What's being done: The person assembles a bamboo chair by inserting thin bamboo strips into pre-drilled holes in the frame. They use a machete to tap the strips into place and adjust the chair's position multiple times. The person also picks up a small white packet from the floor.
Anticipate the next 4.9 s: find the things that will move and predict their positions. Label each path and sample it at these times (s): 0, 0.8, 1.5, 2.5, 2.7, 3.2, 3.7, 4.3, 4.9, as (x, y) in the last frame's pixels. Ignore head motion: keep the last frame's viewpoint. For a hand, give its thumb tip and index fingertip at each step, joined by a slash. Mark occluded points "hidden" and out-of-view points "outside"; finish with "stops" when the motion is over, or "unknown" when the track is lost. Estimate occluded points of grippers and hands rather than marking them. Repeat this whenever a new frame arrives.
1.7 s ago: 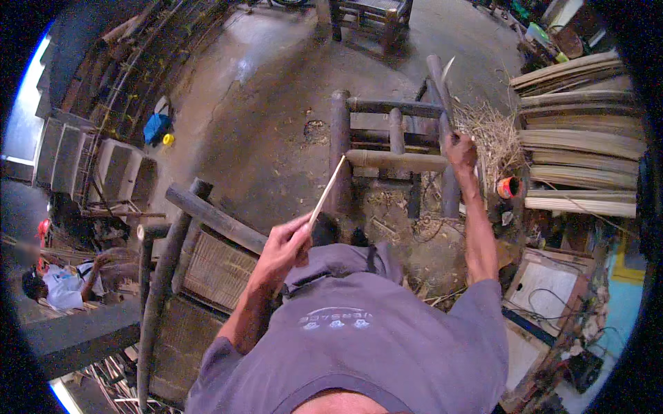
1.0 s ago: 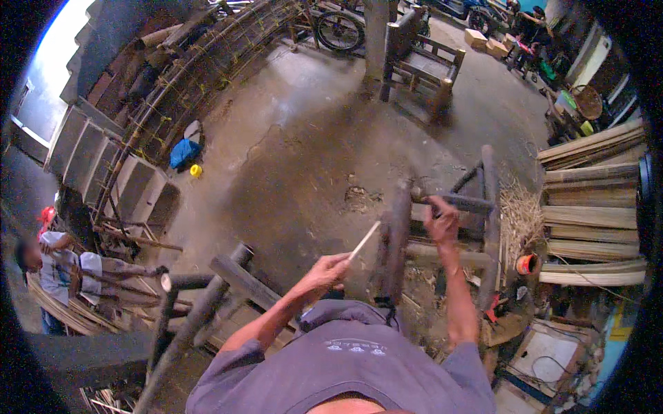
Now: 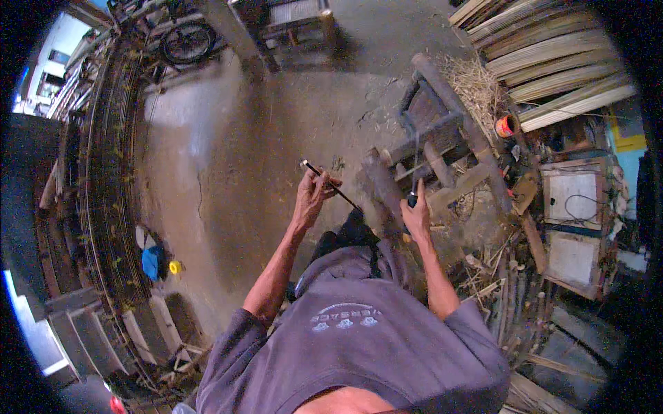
machete with black handle: (416, 171) (424, 207) (391, 203) (405, 170) (390, 206) (389, 181) (401, 188) (441, 212) (412, 194)
thin bamboo stick: (330, 185) (368, 121) (361, 127) (387, 157) (385, 157) (386, 156) (392, 166) (395, 168) (395, 171)
left hand: (326, 174)/(328, 174) (371, 115)/(373, 111) (361, 122)/(366, 115) (385, 164)/(389, 162) (386, 164)/(389, 160) (402, 172)/(405, 172) (406, 172)/(401, 169) (410, 170)/(404, 172) (411, 171)/(403, 175)
right hand: (404, 199)/(423, 177) (394, 231)/(409, 234) (357, 226)/(375, 229) (361, 211)/(388, 217) (369, 204)/(394, 213) (368, 224)/(384, 222) (372, 224)/(394, 224) (425, 203)/(445, 208) (384, 219)/(402, 220)

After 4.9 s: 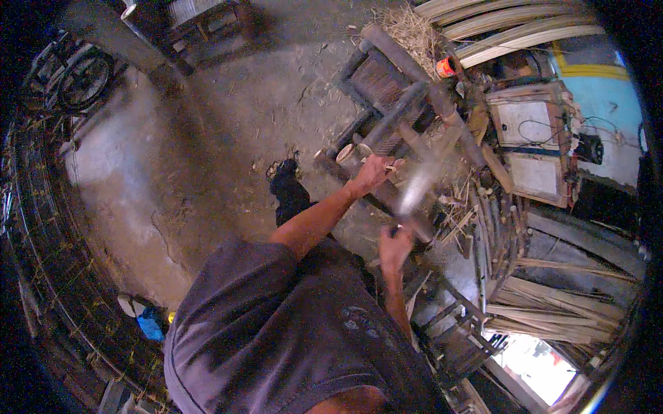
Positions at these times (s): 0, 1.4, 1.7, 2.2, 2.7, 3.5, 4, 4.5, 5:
machete with black handle: (414, 191) (401, 185) (388, 181) (385, 199) (363, 183) (362, 188) (350, 180) (342, 194) (339, 155)
thin bamboo stick: (382, 165) (375, 162) (370, 159) (360, 173) (360, 161) (359, 150) (351, 136) (420, 210) (367, 112)
left hand: (400, 162)/(390, 165) (385, 164)/(381, 165) (383, 165)/(379, 159) (363, 181)/(370, 170) (356, 171)/(364, 165) (357, 146)/(360, 147) (351, 123)/(348, 128) (440, 218)/(438, 215) (392, 115)/(381, 112)
right hand: (396, 224)/(412, 219) (384, 223)/(400, 214) (377, 228)/(392, 221) (359, 212)/(378, 213) (344, 190)/(336, 182) (340, 185)/(329, 183) (329, 174)/(316, 169) (314, 181)/(335, 194) (305, 154)/(328, 156)

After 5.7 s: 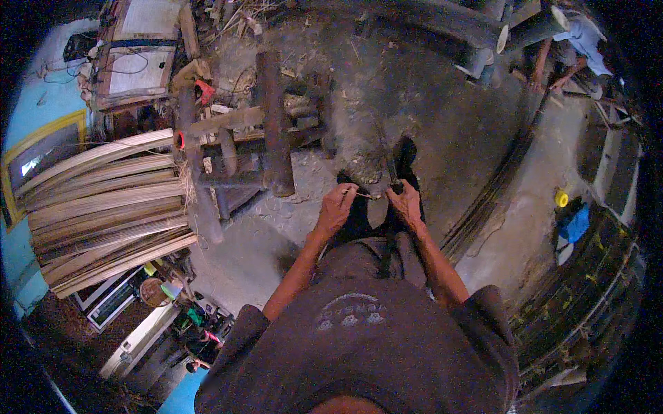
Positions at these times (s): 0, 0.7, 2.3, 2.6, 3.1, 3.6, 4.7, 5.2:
machete with black handle: (388, 160) (420, 130) outside outside outside outside (258, 5) (268, 2)
thin bamboo stick: (359, 195) (409, 165) outside outside outside hidden (271, 5) (286, 2)
bamboo chair with slatted seat: (236, 150) (236, 150) (254, 153) (254, 153) (236, 146) (236, 147) (191, 162) (186, 166)
left hand: (352, 191)/(354, 188) (363, 181)/(358, 174) (308, 120)/(328, 117) (314, 122)/(321, 118) (264, 112)/(270, 118) (202, 119)/(211, 113) (207, 154)/(214, 145) (199, 153)/(210, 142)
right hand: (386, 190)/(397, 181) (422, 167)/(434, 171) outside outside outside outside outside outside

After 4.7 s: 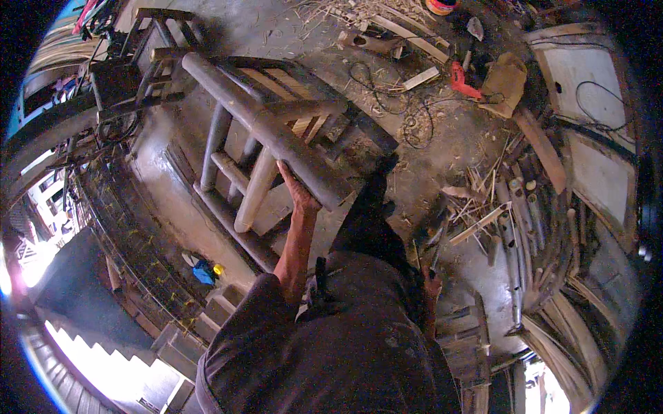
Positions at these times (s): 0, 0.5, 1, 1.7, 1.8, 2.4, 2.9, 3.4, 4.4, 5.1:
machete with black handle: (435, 246) (441, 242) (439, 233) (433, 216) (434, 211) (440, 195) (442, 173) (464, 191) (448, 99) (381, 47)
thin bamboo stick: (417, 256) (419, 252) (418, 242) (416, 231) (416, 227) (425, 215) (430, 198) (447, 211) (437, 113) (379, 71)
bamboo chair with slatted seat: (275, 145) (268, 138) (249, 127) (241, 112) (238, 118) (211, 137) (202, 157) (229, 157) (264, 210) (261, 214)
left hand: (279, 162)/(300, 149) (282, 158)/(304, 151) (222, 164)/(247, 159) (196, 158)/(216, 153) (197, 162)/(216, 156) (167, 142)/(181, 132) (166, 133)/(173, 124) (173, 117)/(175, 105) (243, 257)/(260, 244) (279, 275)/(281, 267)
right hand: (426, 268)/(432, 276) (424, 269)/(438, 272) (428, 253)/(440, 259) (422, 235)/(438, 243) (421, 229)/(435, 238) (431, 220)/(442, 226) (441, 200)/(447, 210) (457, 220)/(467, 227) (433, 134)/(439, 135) (381, 87)/(402, 75)

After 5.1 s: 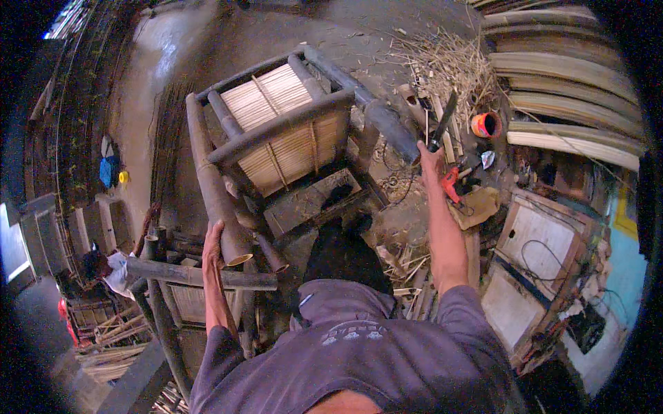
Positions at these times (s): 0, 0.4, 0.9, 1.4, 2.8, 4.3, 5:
machete with black handle: (443, 121) (441, 160) (470, 169) (476, 142) (411, 193) (417, 145) (472, 124)
thin bamboo stick: (427, 132) (428, 166) (445, 176) (444, 143) (403, 192) (336, 119) (414, 160)
bamboo chair with slatted seat: (290, 150) (287, 150) (314, 112) (338, 51) (319, 86) stops
left hand: (220, 222)/(221, 216) (230, 226)/(224, 217) (236, 214)/(224, 196) (249, 87)/(245, 87) (237, 143)/(229, 138) (325, 146)/(326, 142) (418, 177)/(417, 167)
right hand: (419, 143)/(436, 148) (427, 154)/(425, 157) (455, 160)/(449, 160) (458, 129)/(451, 133) (407, 181)/(402, 189) (394, 178)/(393, 178) (478, 174)/(490, 150)

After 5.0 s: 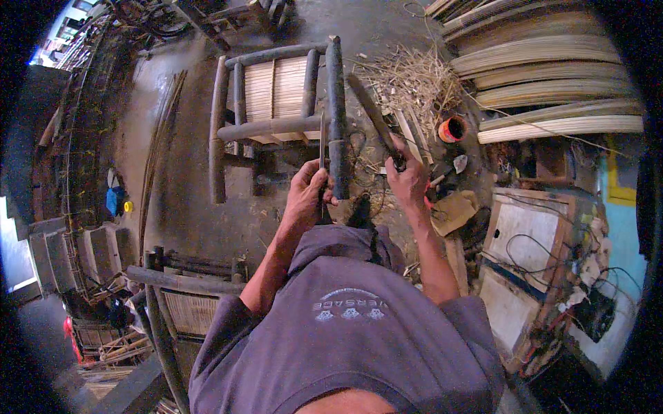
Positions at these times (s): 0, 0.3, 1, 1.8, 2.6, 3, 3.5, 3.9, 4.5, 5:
machete with black handle: (374, 118) (323, 138) (301, 129) (355, 111) (303, 118) (375, 88) (344, 110) (317, 131) (384, 153) (403, 173)
thin bamboo stick: (322, 155) (324, 163) (323, 139) (323, 146) (327, 135) (320, 144) (319, 162) (334, 157) (329, 170) (309, 115)
left hand: (324, 167)/(329, 162) (323, 164)/(329, 159) (320, 160)/(325, 146) (317, 170)/(327, 166) (316, 156)/(324, 143) (307, 176)/(314, 165) (302, 203)/(310, 187) (327, 182)/(330, 169) (339, 172)/(344, 175) (316, 112)/(317, 112)
right hand: (390, 159)/(396, 135) (366, 164)/(365, 145) (342, 152)/(346, 140) (365, 122)/(373, 124) (350, 138)/(352, 126) (387, 111)/(393, 106) (405, 104)/(409, 106) (362, 137)/(362, 123) (390, 182)/(402, 162) (395, 204)/(405, 195)

